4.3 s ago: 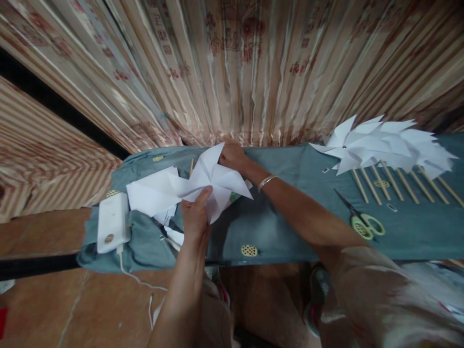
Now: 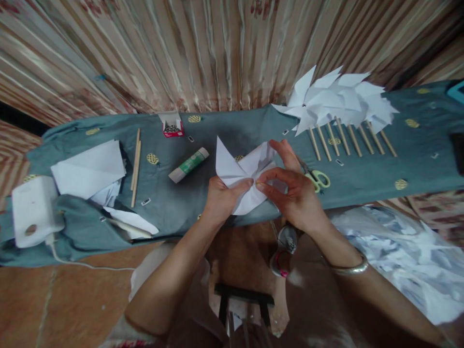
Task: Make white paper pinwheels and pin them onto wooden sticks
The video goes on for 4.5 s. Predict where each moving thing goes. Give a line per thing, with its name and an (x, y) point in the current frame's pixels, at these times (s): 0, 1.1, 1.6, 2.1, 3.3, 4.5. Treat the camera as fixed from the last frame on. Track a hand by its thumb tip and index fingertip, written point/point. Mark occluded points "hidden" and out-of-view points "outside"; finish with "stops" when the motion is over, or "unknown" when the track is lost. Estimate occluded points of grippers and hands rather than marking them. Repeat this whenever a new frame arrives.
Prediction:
white paper pinwheel: (249, 179) (246, 180) (245, 180) (245, 181) (255, 187) (255, 187)
left hand: (257, 181)/(251, 173) (256, 183)/(250, 173) (256, 182)/(250, 172) (255, 184)/(249, 177) (259, 188)/(253, 184) (257, 187)/(251, 186)

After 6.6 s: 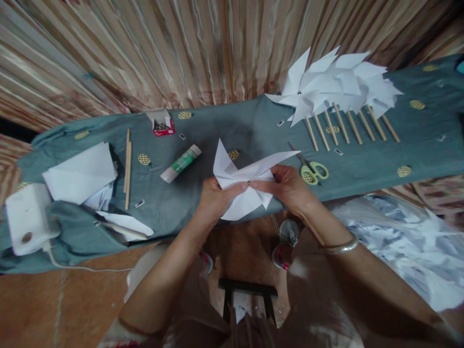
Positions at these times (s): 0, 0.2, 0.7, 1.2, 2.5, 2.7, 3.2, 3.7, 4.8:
left hand: (251, 185)/(243, 181) (251, 186)/(245, 181) (253, 188)/(247, 183) (252, 184)/(246, 182) (252, 188)/(244, 183) (252, 187)/(243, 179) (247, 187)/(242, 181) (242, 185)/(239, 184) (141, 172)/(140, 161)

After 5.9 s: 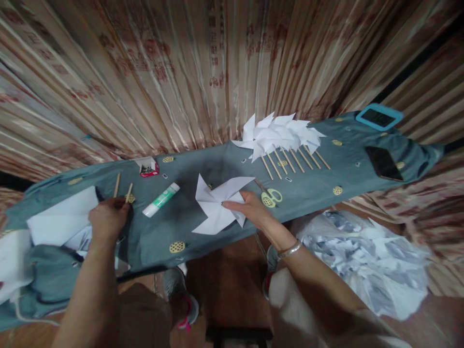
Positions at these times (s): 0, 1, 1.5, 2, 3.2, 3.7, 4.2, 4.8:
white paper pinwheel: (220, 204) (210, 233) (209, 234) (211, 236) (212, 230) (221, 232) stops
metal thumbtack: (222, 204) (214, 233) hidden hidden hidden hidden hidden hidden
wooden stick: (123, 211) (166, 226) (198, 238) (191, 243) hidden (213, 237) stops
right hand: (222, 205)/(222, 200) (213, 236)/(210, 232) (219, 232)/(217, 231) (223, 232)/(218, 234) (231, 231)/(225, 224) (235, 229)/(228, 220) (235, 231)/(229, 221) (234, 238)/(227, 222)

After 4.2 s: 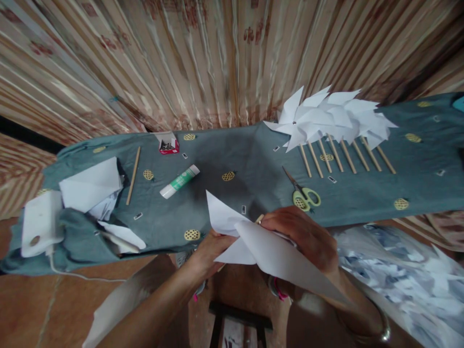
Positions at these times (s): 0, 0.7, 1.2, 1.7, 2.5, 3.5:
white paper pinwheel: (246, 237) (246, 238) (247, 237) (248, 229) (249, 213) (244, 210)
wooden stick: (238, 245) (238, 245) hidden hidden (228, 254) (232, 256)
left hand: (253, 238)/(251, 231) (257, 244)/(240, 243) unknown
right hand: (268, 242)/(262, 228) (265, 250)/(261, 229) (264, 249)/(261, 229) (269, 232)/(264, 228) (251, 213)/(254, 210) (241, 209)/(247, 207)

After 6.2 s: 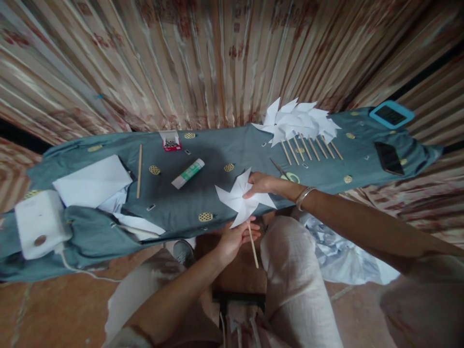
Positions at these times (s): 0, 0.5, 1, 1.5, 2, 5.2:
white paper pinwheel: (243, 197) (243, 198) (243, 198) (243, 198) (243, 198) (240, 148)
wooden stick: (251, 235) (252, 234) (252, 233) (252, 233) (253, 235) (249, 184)
left hand: (252, 218)/(255, 219) (251, 218)/(255, 219) (250, 219)/(256, 219) (252, 217)/(255, 219) (253, 217)/(255, 219) (253, 169)/(254, 172)

